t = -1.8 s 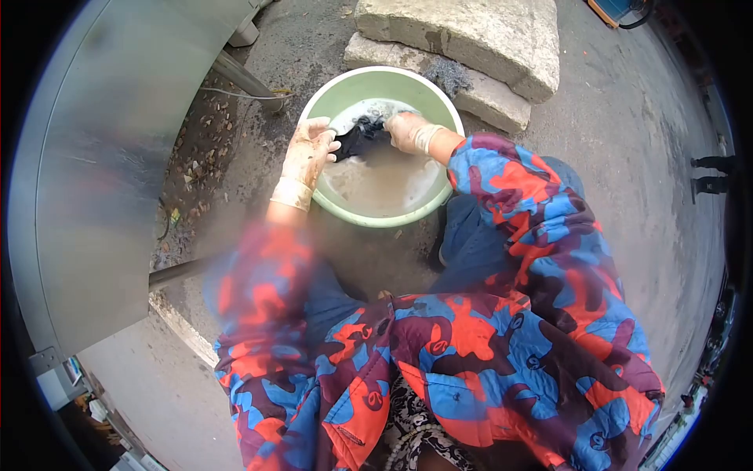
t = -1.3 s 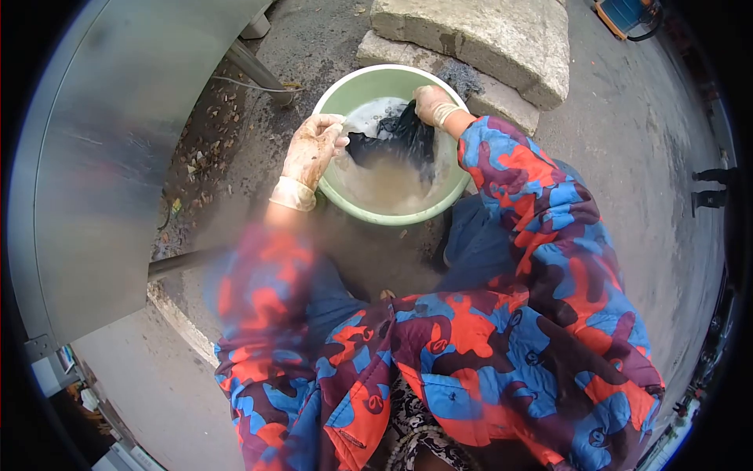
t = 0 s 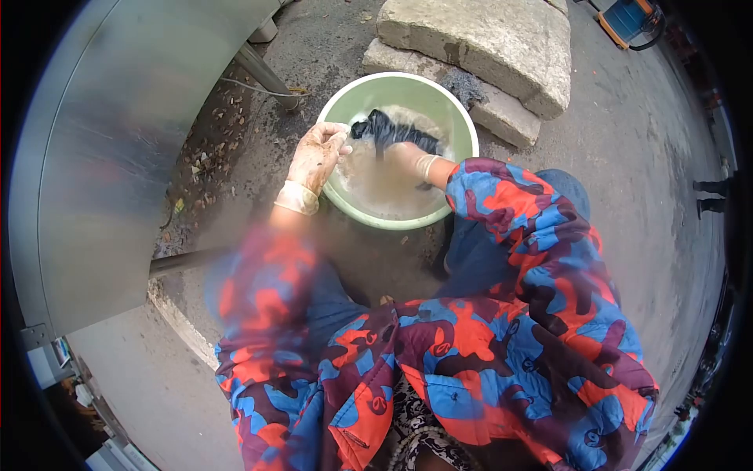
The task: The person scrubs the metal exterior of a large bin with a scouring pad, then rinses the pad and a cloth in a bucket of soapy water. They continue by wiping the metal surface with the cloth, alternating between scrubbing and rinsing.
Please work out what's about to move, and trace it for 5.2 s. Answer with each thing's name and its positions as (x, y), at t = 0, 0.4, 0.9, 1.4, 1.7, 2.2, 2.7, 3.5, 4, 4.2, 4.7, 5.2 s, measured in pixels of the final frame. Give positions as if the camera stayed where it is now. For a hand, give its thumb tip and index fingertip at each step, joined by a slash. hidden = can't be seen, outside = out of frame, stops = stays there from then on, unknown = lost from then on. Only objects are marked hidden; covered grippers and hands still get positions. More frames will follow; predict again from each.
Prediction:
black cloth: (391, 133) (390, 140) (374, 126) (401, 142) (382, 141) (402, 144) (409, 140) (374, 168) (381, 147) (390, 154) (393, 143) (379, 107)
right hand: (395, 169)/(386, 165) (398, 162)/(397, 158) (408, 151)/(406, 149) (421, 131)/(417, 128) (411, 148)/(404, 146) (421, 117)/(417, 116) (430, 102)/(425, 103) (387, 192)/(376, 188) (408, 168)/(402, 167) (416, 148)/(414, 147) (400, 126)/(391, 122) (389, 59)/(370, 48)

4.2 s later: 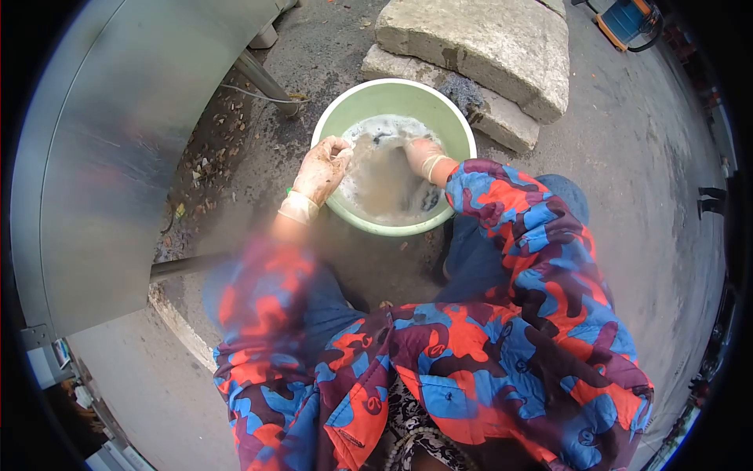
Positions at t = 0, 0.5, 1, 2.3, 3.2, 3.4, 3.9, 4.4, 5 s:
black cloth: (388, 159) (391, 149) (376, 114) (360, 127) (374, 115) (367, 125) (364, 127) (345, 124) (348, 145)
left hand: (348, 152)/(348, 150) (376, 164)/(359, 133) (405, 160)/(399, 131) (351, 115)/(340, 66) (353, 136)/(339, 101) (384, 150)/(369, 98) (379, 135)/(378, 120) (341, 102)/(356, 98) (339, 113)/(353, 123)
right hand: (414, 154)/(412, 153) (397, 133)/(388, 128) (383, 69)/(364, 59) (364, 179)/(360, 149) (393, 125)/(358, 85) (392, 126)/(343, 90) (367, 119)/(347, 90) (376, 181)/(367, 176) (408, 142)/(371, 114)

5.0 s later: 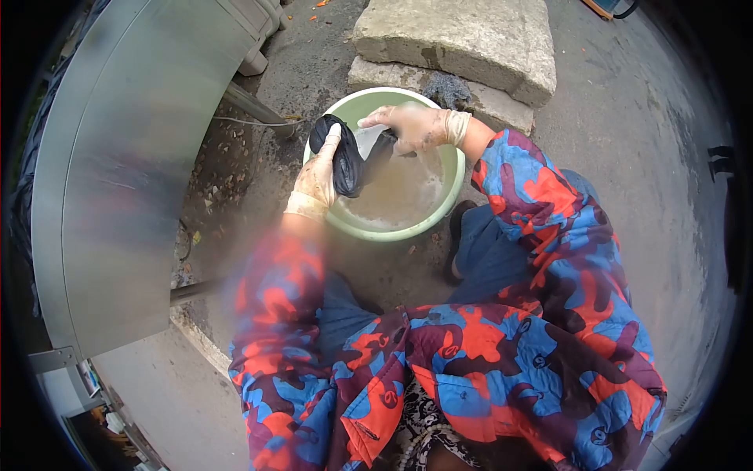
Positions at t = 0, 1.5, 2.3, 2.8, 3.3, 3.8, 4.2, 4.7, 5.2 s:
black cloth: (345, 159) (384, 175) (364, 146) (376, 142) (393, 181) (388, 188) (371, 124) (352, 137) (394, 156)
left hand: (331, 129)/(347, 136) (414, 181)/(402, 164) (334, 136)/(358, 133) (397, 153)/(384, 127) (425, 219)/(425, 213) (440, 209)/(447, 194) (381, 149)/(333, 124) (316, 129)/(313, 121) (411, 179)/(420, 169)
right hand: (403, 148)/(363, 125) (384, 169)/(382, 158) (361, 105)/(357, 110) (383, 145)/(362, 119) (367, 185)/(370, 183) (371, 178)/(370, 172) (380, 89)/(374, 102) (358, 102)/(353, 99) (384, 164)/(358, 137)

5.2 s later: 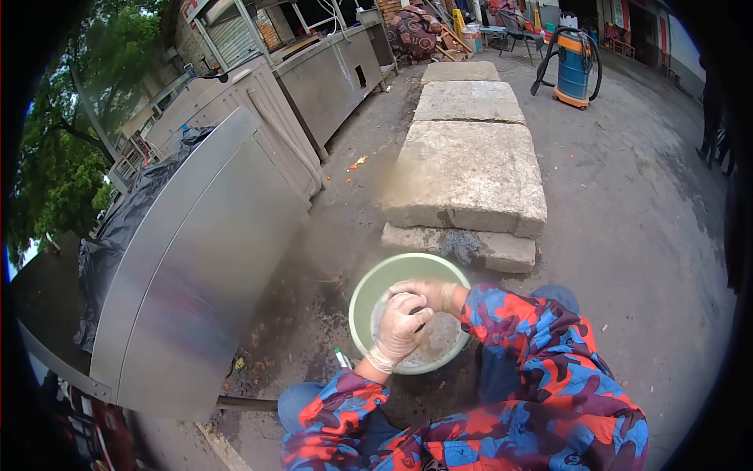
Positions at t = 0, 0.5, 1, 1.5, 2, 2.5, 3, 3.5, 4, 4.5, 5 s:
black cloth: (414, 309) (422, 324) (402, 299) (354, 301) (357, 306) (349, 308) (320, 322) (295, 363) (262, 337) (104, 329) (128, 298)
left hand: (425, 323)/(430, 316) (445, 350)/(449, 344) (403, 311)/(388, 285) (336, 290)/(351, 284) (333, 291)/(345, 286) (332, 316)/(326, 290) (294, 339)/(285, 322) (250, 358)/(249, 348) (242, 360)/(247, 350) (221, 377)/(234, 368) (234, 386)/(238, 377)
right hand: (409, 314)/(389, 296) (413, 322)/(407, 322) (401, 277)/(402, 281) (388, 320)/(376, 318) (380, 320)/(362, 288) (362, 305)/(351, 282) (348, 312)/(334, 299) (312, 389)/(298, 348) (253, 327)/(244, 321) (107, 345)/(100, 319) (125, 300)/(113, 283)

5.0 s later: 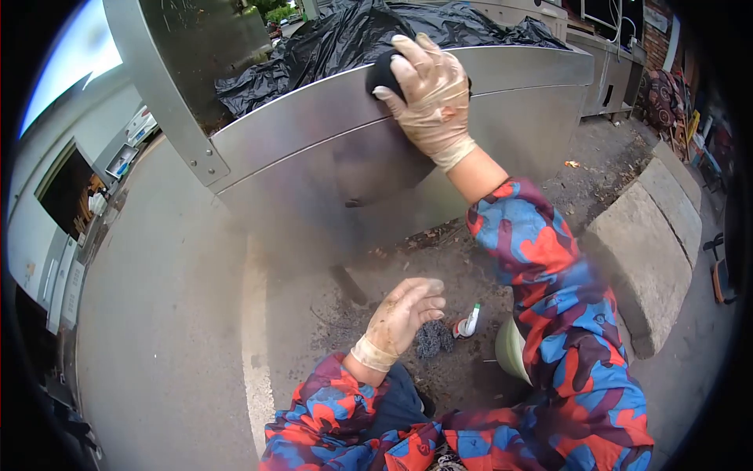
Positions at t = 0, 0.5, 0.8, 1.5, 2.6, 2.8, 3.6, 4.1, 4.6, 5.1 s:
black cloth: (394, 94) (338, 120) (460, 74) (557, 70) (516, 106) (555, 109) (548, 140) (561, 153) (518, 195) (554, 156)
left hand: (422, 289)/(432, 282) (430, 290)/(440, 286) (424, 291)/(435, 287) (437, 291)/(449, 288) (447, 293)/(458, 291) (444, 291)/(453, 289) (444, 299)/(452, 298) (449, 294)/(458, 292) (463, 299)/(471, 298) unknown
right hand: (381, 91)/(392, 60) (300, 140)/(294, 113) (458, 69)/(479, 44) (549, 55)/(575, 51) (508, 111)/(538, 93) (566, 84)/(585, 90) (558, 118)/(569, 126) (579, 134)/(583, 145) (529, 184)/(539, 196) (561, 149)/(570, 157)

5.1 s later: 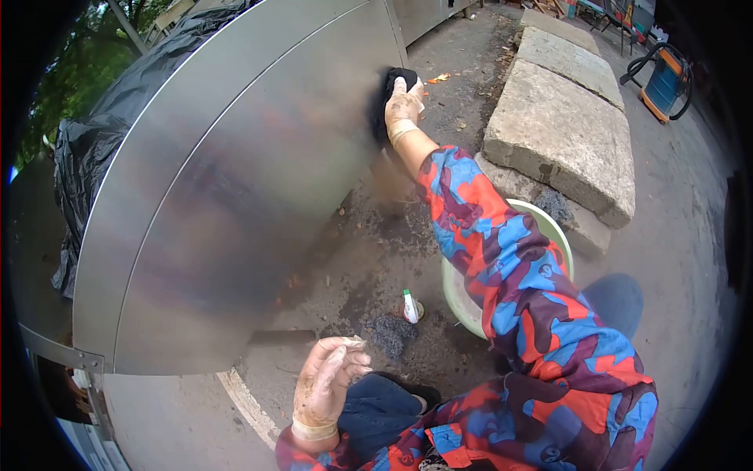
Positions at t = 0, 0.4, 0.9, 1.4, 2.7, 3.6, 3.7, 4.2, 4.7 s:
black cloth: (393, 94) (300, 219) (396, 130) (309, 234) (365, 114) (215, 159) (207, 217) (252, 249) (226, 282)
right hand: (396, 82)/(415, 82) (300, 239)/(305, 210) (407, 110)/(423, 117) (311, 232)/(327, 205) (364, 108)/(386, 98) (202, 165)/(206, 126) (196, 241)/(175, 222) (262, 262)/(242, 265) (229, 311)/(214, 318)

